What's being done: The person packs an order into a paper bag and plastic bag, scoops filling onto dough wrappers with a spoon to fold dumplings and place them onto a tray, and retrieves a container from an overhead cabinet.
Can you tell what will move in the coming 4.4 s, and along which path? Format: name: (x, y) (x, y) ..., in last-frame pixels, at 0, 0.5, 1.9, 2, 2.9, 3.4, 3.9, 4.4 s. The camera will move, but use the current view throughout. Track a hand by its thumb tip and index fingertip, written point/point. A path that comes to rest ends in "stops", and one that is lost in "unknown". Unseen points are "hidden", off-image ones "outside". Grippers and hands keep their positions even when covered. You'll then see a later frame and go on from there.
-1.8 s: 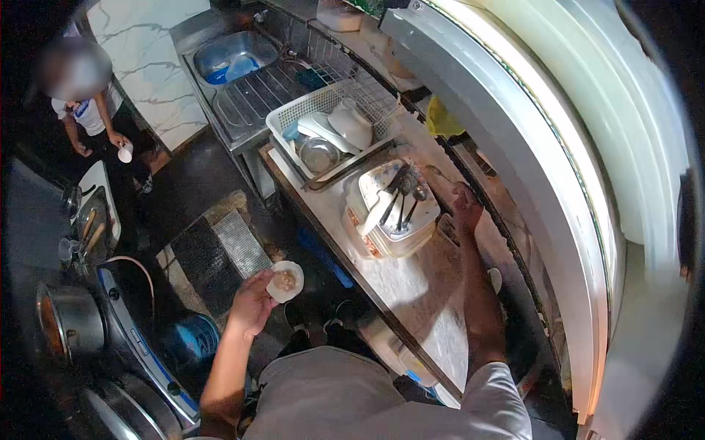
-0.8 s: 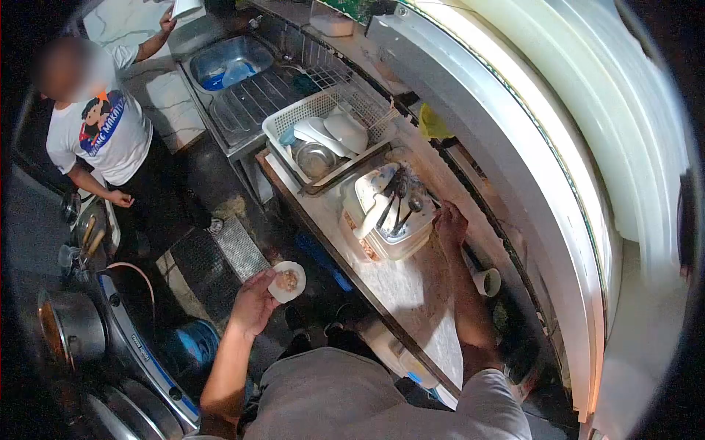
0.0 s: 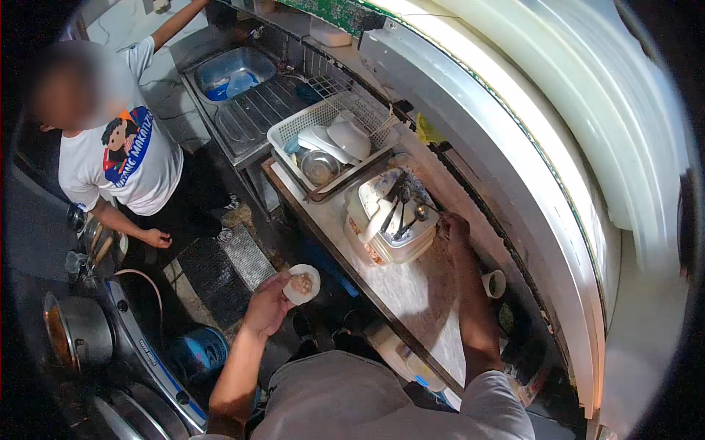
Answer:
round dough wrapper with filling: (302, 284) (331, 284) (325, 297) (336, 302) (454, 425) outside outside outside
metal spoon: (437, 214) (409, 277) (420, 312) (420, 320) (459, 436) outside outside outside
left hand: (283, 276)/(296, 272) (315, 272)/(331, 270) (309, 282)/(325, 283) (323, 285)/(337, 287) (451, 421)/(460, 416) outside outside outside
right hand: (444, 216)/(441, 218) (422, 288)/(413, 279) (406, 337)/(406, 326) (402, 346)/(398, 337) outside outside outside outside

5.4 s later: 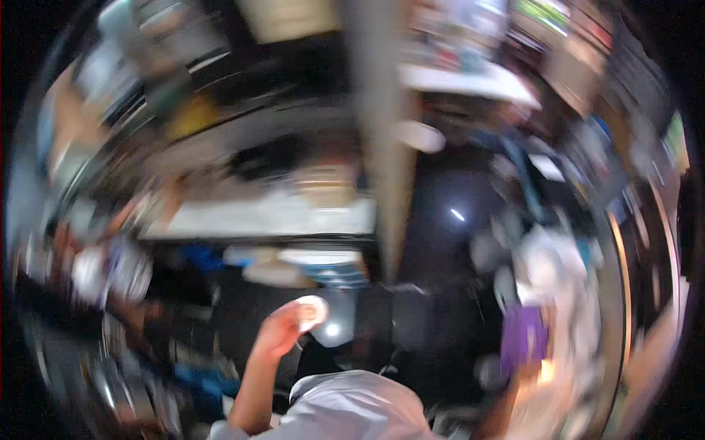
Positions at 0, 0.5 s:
round dough wrapper with filling: (310, 312) (220, 312)
left hand: (294, 304)/(309, 302) (208, 310)/(217, 305)
right hand: (533, 345)/(533, 345) (257, 281)/(257, 280)

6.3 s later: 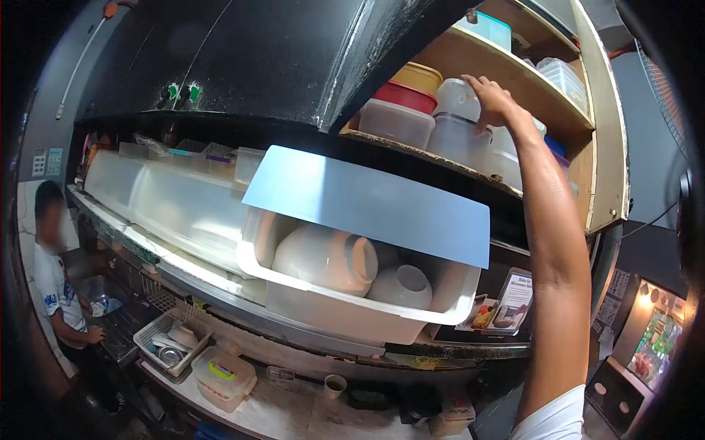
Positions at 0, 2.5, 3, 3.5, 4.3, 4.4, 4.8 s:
clear plastic container with purple lid: (457, 141) hidden (473, 149) (491, 396) (285, 423) (288, 421) (284, 415)

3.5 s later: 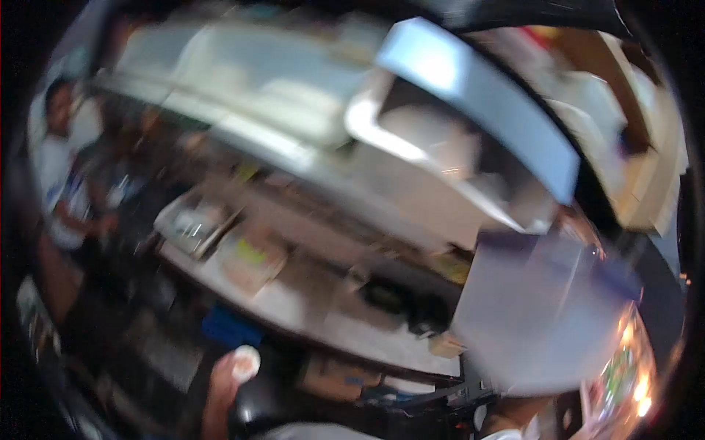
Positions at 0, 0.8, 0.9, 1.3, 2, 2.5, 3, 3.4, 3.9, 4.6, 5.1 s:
round dough wrapper with filling: (245, 363) (208, 394) (211, 390) (215, 382) (208, 392) (205, 402) (208, 402) (210, 397) (209, 409) (231, 392) (337, 388)
clear plastic container with purple lid: (542, 311) (307, 310) (311, 308) (313, 300) (305, 301) (291, 288) stops
clear lid with green handle: (252, 255) (252, 255) (252, 255) (252, 255) (252, 255) (247, 251) (242, 236) (233, 241) (234, 238) (234, 238) hidden
left hand: (233, 359)/(241, 354) (195, 393)/(199, 387) (197, 388)/(203, 383) (200, 380)/(208, 377) (194, 391)/(201, 387) (191, 403)/(196, 399) (193, 403)/(200, 399) (197, 397)/(204, 393) (195, 409)/(201, 404) (218, 389)/(227, 388) (326, 383)/(333, 383)
right hand: (542, 330)/(608, 281) (322, 321)/(334, 296) (320, 322)/(339, 291) (322, 323)/(350, 279) (306, 327)/(307, 303) (271, 274)/(263, 261) (272, 242)/(267, 235) (250, 242)/(245, 236) (263, 269)/(259, 262) (315, 309)/(312, 298) (649, 333)/(659, 325)

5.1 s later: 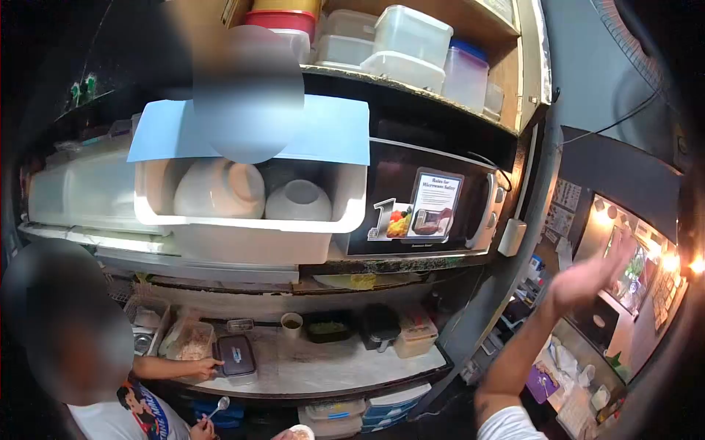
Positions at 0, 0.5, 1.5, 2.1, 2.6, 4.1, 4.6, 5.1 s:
round dough wrapper with filling: (301, 433) (328, 433) (328, 428) (505, 402) (557, 380) (591, 340) (595, 344) (597, 350)
left hand: (288, 433)/(296, 430) (322, 429)/(332, 427) (324, 421)/(332, 427) (502, 391)/(505, 395) (554, 370)/(556, 376) (590, 340)/(591, 338) (592, 345)/(593, 343) (598, 350)/(598, 349)
right hand: (611, 251)/(624, 228) (511, 183)/(500, 160) (509, 397)/(510, 388) (517, 412)/(521, 404) (555, 390)/(558, 384) (591, 341)/(595, 336) (597, 347)/(599, 344) (598, 353)/(601, 349)

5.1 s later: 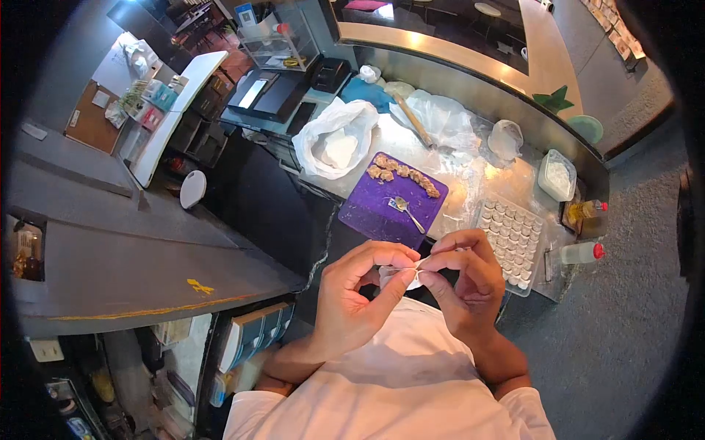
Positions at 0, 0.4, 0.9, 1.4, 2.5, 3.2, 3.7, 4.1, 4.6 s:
round dough wrapper with filling: (403, 276) (396, 273) (370, 251) (357, 243) (349, 247) (352, 257) (362, 243) (358, 247) (366, 261)
left hand: (408, 274)/(411, 264) (404, 271)/(405, 255) (364, 250)/(365, 240) (354, 247)/(354, 236) (358, 258)/(354, 245) (365, 264)/(357, 250) (354, 269)/(344, 238) (358, 275)/(352, 259) (365, 286)/(357, 271)
right hand: (419, 276)/(429, 267) (411, 265)/(421, 258) (388, 252)/(389, 239) (370, 242)/(369, 232) (366, 250)/(376, 235) (372, 266)/(379, 247) (382, 262)/(388, 235) (377, 251)/(380, 240) (381, 266)/(390, 254)

